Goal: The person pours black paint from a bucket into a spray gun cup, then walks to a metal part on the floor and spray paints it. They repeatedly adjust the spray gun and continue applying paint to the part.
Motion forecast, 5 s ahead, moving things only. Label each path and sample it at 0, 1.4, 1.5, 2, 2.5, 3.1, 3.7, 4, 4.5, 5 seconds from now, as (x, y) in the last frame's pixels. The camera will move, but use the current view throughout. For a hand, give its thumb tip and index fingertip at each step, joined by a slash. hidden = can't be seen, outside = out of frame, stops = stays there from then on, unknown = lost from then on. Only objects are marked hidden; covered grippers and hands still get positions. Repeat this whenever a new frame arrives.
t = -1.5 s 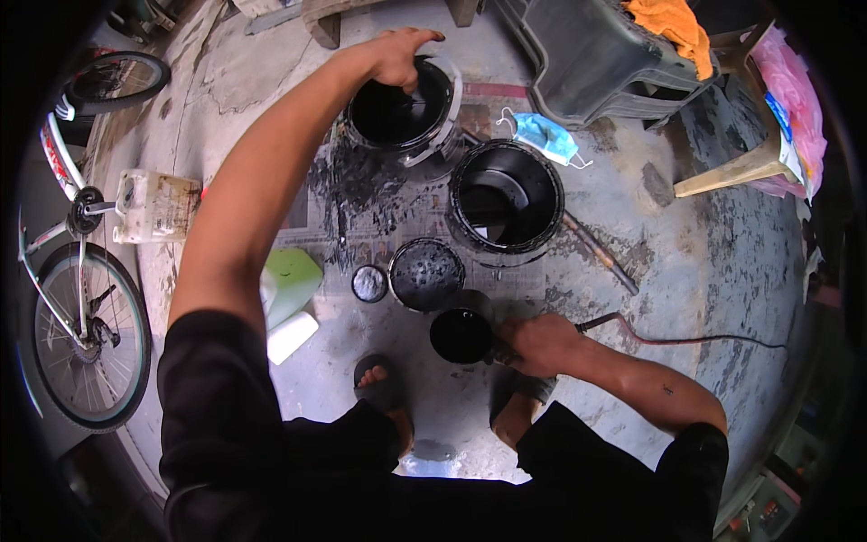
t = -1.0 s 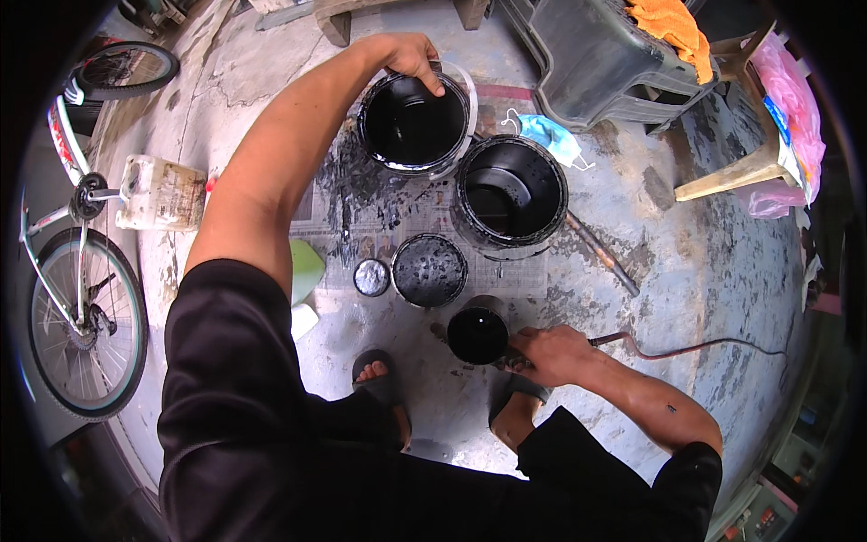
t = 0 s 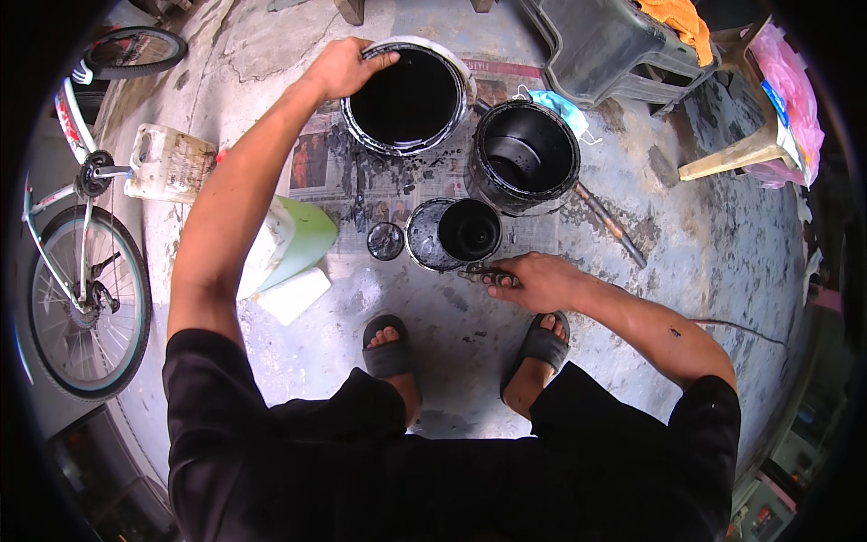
black paint bucket with white handle: (404, 98) outside outside outside outside outside outside outside outside outside
spray gun with black cup: (471, 237) (416, 135) (415, 130) (416, 120) (409, 101) (410, 95) stops
left hand: (401, 61)/(378, 58) outside outside outside unknown
right hand: (493, 291)/(499, 276) (429, 219)/(469, 223) (426, 216)/(462, 218) (428, 202)/(475, 214) (418, 184)/(467, 199) (419, 178)/(460, 187) (419, 172)/(450, 176) (419, 171)/(447, 174) (419, 171)/(454, 178) (420, 170)/(457, 179)

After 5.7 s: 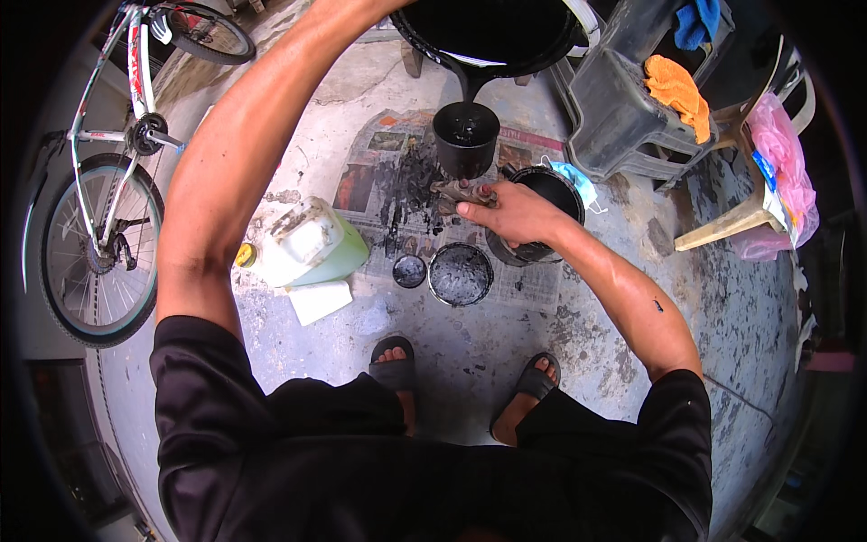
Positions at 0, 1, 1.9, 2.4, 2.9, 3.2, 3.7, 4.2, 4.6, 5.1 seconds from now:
black paint bucket with white handle: (488, 27) (476, 57) (470, 127) (465, 119) stops
spray gun with black cup: (466, 148) (486, 165) (507, 201) (495, 198) (490, 203) (484, 205) (476, 206) (479, 202) (483, 228) (500, 226)
small round black cup lid: (409, 271) (409, 271) (409, 271) (409, 271) (411, 269) (403, 174) (417, 153) (424, 131) (489, 178) (543, 154)
left hand: outside (434, 15)/(411, 23) (455, 101)/(426, 114) (434, 214)/(422, 179) (412, 284)/(419, 249) (420, 183)/(404, 165) (411, 149)/(400, 123) (430, 158)/(415, 126) (488, 220)/(479, 169) (529, 189)/(547, 136)
right hand: (460, 207)/(487, 220) (474, 236)/(488, 229) (497, 268)/(502, 242) (490, 268)/(495, 246) (487, 271)/(493, 247) (485, 274)/(491, 250) (482, 275)/(488, 250) (485, 272)/(489, 250) (481, 270)/(486, 261) (492, 262)/(500, 260)

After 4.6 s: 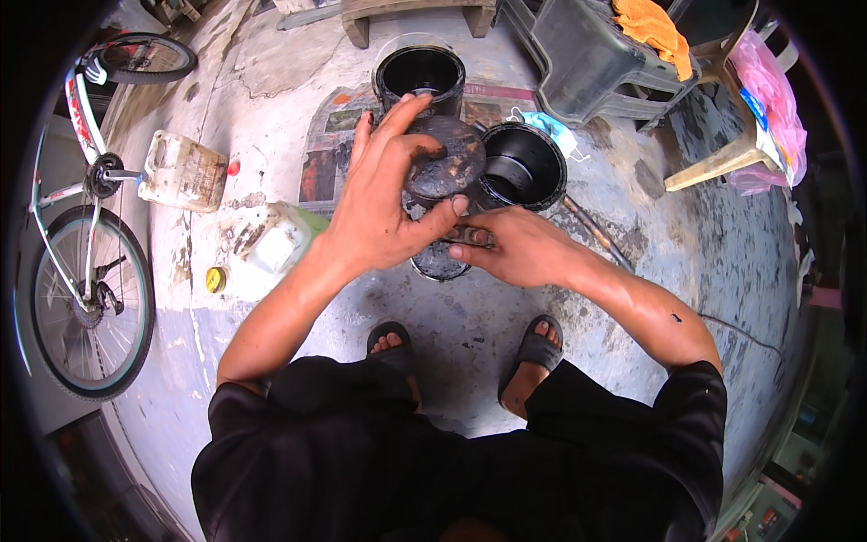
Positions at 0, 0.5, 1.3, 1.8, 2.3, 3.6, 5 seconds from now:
spray gun with black cup: (454, 203) (472, 200) hidden hidden hidden (825, 368) (831, 310)
small round black cup lid: (443, 157) (534, 107) hidden hidden hidden (835, 366) (836, 307)
left hand: (455, 199)/(434, 143) (495, 159)/(509, 92) unknown

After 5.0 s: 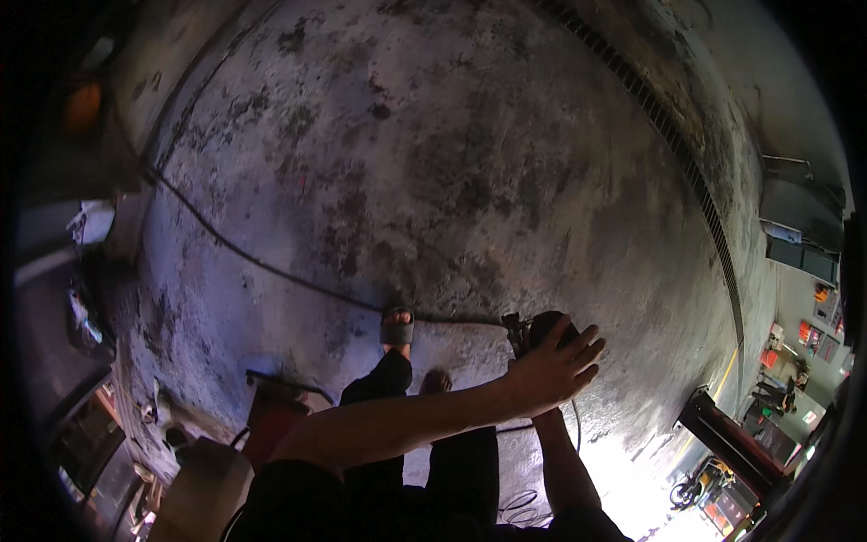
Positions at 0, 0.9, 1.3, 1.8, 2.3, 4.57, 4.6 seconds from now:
spray gun with black cup: (535, 335) (648, 15) outside outside outside outside outside
small round black cup lid: (553, 333) (666, 21) outside outside outside outside outside
left hand: (569, 389)/(593, 366) (320, 118)/(302, 116) outside outside outside outside outside
right hand: (514, 354)/(520, 333) (621, 13)/(626, 15) outside outside outside outside outside

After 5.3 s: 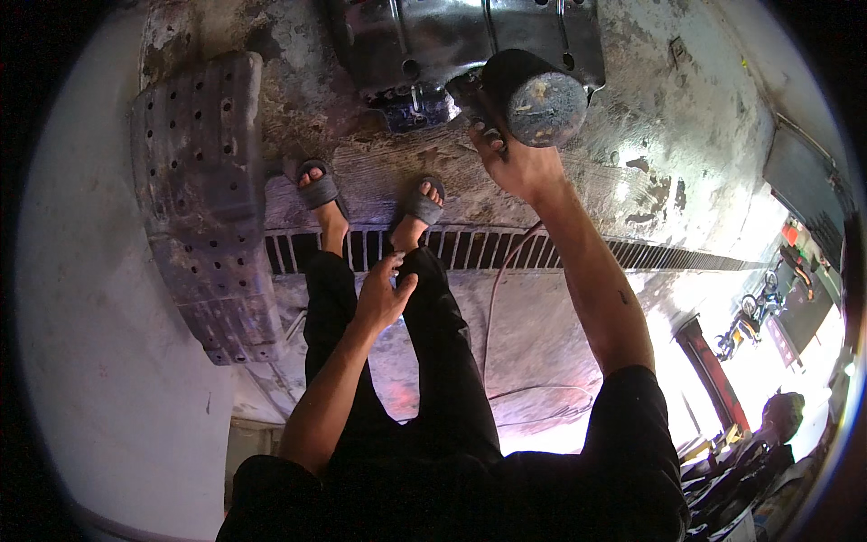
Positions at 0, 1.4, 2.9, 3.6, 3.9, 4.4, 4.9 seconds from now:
spray gun with black cup: (522, 99) (511, 155) (559, 162) (401, 266) (341, 289) (369, 353) (379, 396)
small round black cup lid: (547, 110) (528, 172) (589, 188) (357, 346) (312, 354) (345, 417) (359, 441)
left hand: (415, 276)/(400, 256) (419, 269)/(404, 249) (465, 294)/(448, 254) (387, 364)/(326, 340) (373, 384)/(308, 375) (374, 419)/(325, 422) (380, 441)/(341, 443)
right hand: (482, 134)/(481, 97) (487, 187)/(483, 161) (508, 193)/(512, 147) (355, 298)/(337, 268) (337, 330)/(316, 304) (348, 368)/(331, 345) (374, 397)/(358, 383)

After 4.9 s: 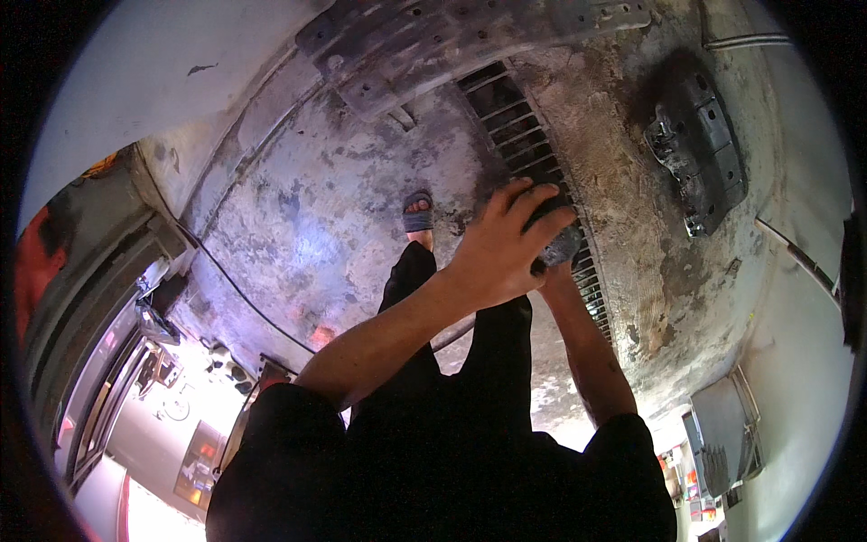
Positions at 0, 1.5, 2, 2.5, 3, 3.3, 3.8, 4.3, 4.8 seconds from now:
spray gun with black cup: (549, 233) (489, 197) (492, 186) (489, 177) (487, 191) (490, 180) (482, 168) (486, 165) (476, 173)
small round black cup lid: (558, 240) (469, 207) (471, 201) (463, 206) (454, 210) (455, 203) (448, 190) stops
left hand: (542, 272)/(566, 215) (467, 231)/(472, 181) (473, 219)/(470, 176) (466, 232)/(464, 192) (455, 230)/(454, 185) (451, 223)/(453, 180) (446, 205)/(444, 165) (446, 202)/(447, 161) (450, 210)/(446, 165)
right hand: (551, 227)/(533, 202) (456, 232)/(464, 203) (460, 217)/(464, 194) (460, 225)/(469, 200) (451, 226)/(460, 199) (453, 218)/(459, 191) (441, 201)/(449, 177) (450, 194)/(449, 174) (437, 209)/(446, 184)

